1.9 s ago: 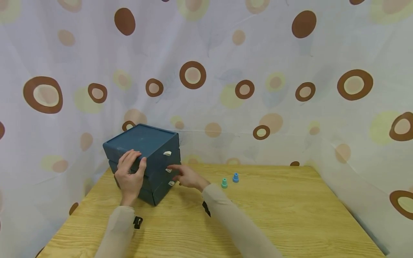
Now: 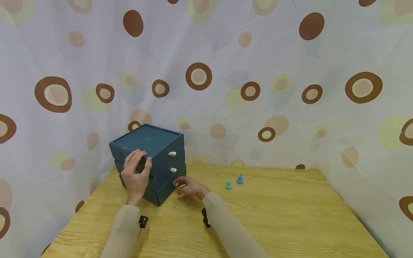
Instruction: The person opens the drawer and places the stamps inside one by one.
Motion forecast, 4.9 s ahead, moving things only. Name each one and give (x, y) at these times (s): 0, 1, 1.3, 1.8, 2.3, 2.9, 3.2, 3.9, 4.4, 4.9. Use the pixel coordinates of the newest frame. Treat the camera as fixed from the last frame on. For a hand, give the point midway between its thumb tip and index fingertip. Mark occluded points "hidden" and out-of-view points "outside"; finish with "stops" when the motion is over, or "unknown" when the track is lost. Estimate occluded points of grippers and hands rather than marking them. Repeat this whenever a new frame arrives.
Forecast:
dark blue drawer with white pull tab: (169, 188) (176, 188) (178, 188) (180, 188) (183, 190) (185, 191) stops
right hand: (181, 185) (190, 186) (195, 189) (200, 190) (205, 192) (211, 193) (213, 193) (215, 194) (222, 188) (235, 179)

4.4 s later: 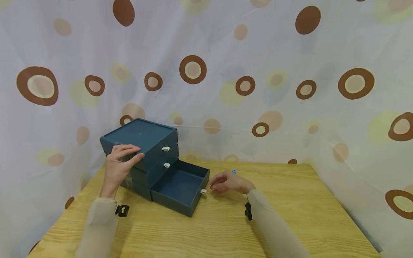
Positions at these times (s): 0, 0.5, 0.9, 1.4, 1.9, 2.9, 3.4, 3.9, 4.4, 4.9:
small blue stamp: (234, 172) (234, 172) (234, 172) (234, 172) (234, 172) (233, 178) (234, 179) (235, 178) (230, 174) (223, 171)
right hand: (216, 184) (229, 175) (240, 170) (241, 168) (238, 170) (236, 175) (236, 176) (238, 174) (232, 169) (225, 167)

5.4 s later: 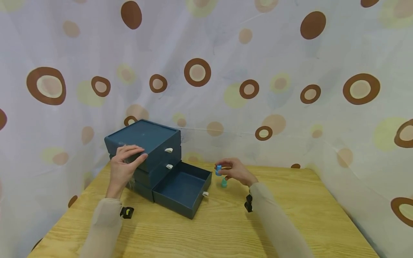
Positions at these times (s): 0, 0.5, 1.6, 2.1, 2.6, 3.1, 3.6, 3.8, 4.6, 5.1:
small blue stamp: (218, 170) (212, 168) (192, 168) (188, 168) (188, 171) (187, 175) (187, 176) (186, 181) stops
right hand: (221, 166) (215, 165) (196, 164) (192, 166) (193, 168) (192, 172) (191, 174) (191, 172) (195, 170) (203, 170)

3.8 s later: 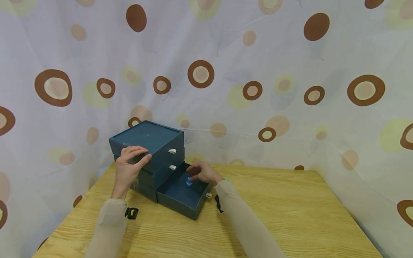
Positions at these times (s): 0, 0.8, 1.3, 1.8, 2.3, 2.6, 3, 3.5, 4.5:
right hand: (194, 174) (199, 171) (206, 171) (215, 173) (224, 174) (229, 175) (231, 176) (229, 180) (227, 174)

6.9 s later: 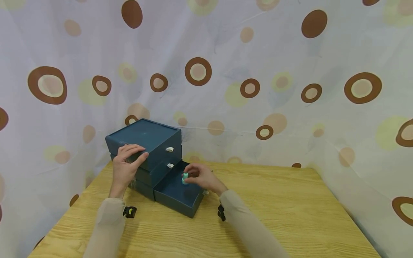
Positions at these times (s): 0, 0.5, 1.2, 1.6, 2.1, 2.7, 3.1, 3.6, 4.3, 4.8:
small mint green stamp: (185, 178) (179, 183) (180, 188) stops
right hand: (190, 175) (183, 181) (184, 186) (184, 188) (183, 186) (189, 176) (197, 176) (206, 180) (211, 187) (210, 191)

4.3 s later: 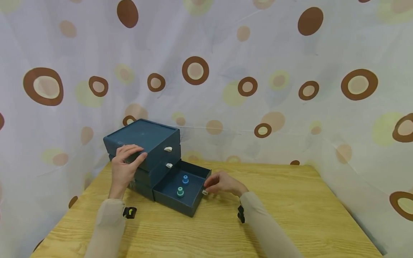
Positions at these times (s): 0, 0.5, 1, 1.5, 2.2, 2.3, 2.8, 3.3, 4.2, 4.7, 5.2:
dark blue drawer with white pull tab: (182, 188) (183, 188) (181, 188) (179, 186) (176, 184) (175, 184) (172, 183) (169, 183) stops
right hand: (210, 186) (209, 190) (205, 188) (201, 186) (195, 183) (194, 183) (187, 180) (182, 179) (177, 178) (185, 178) (206, 176)

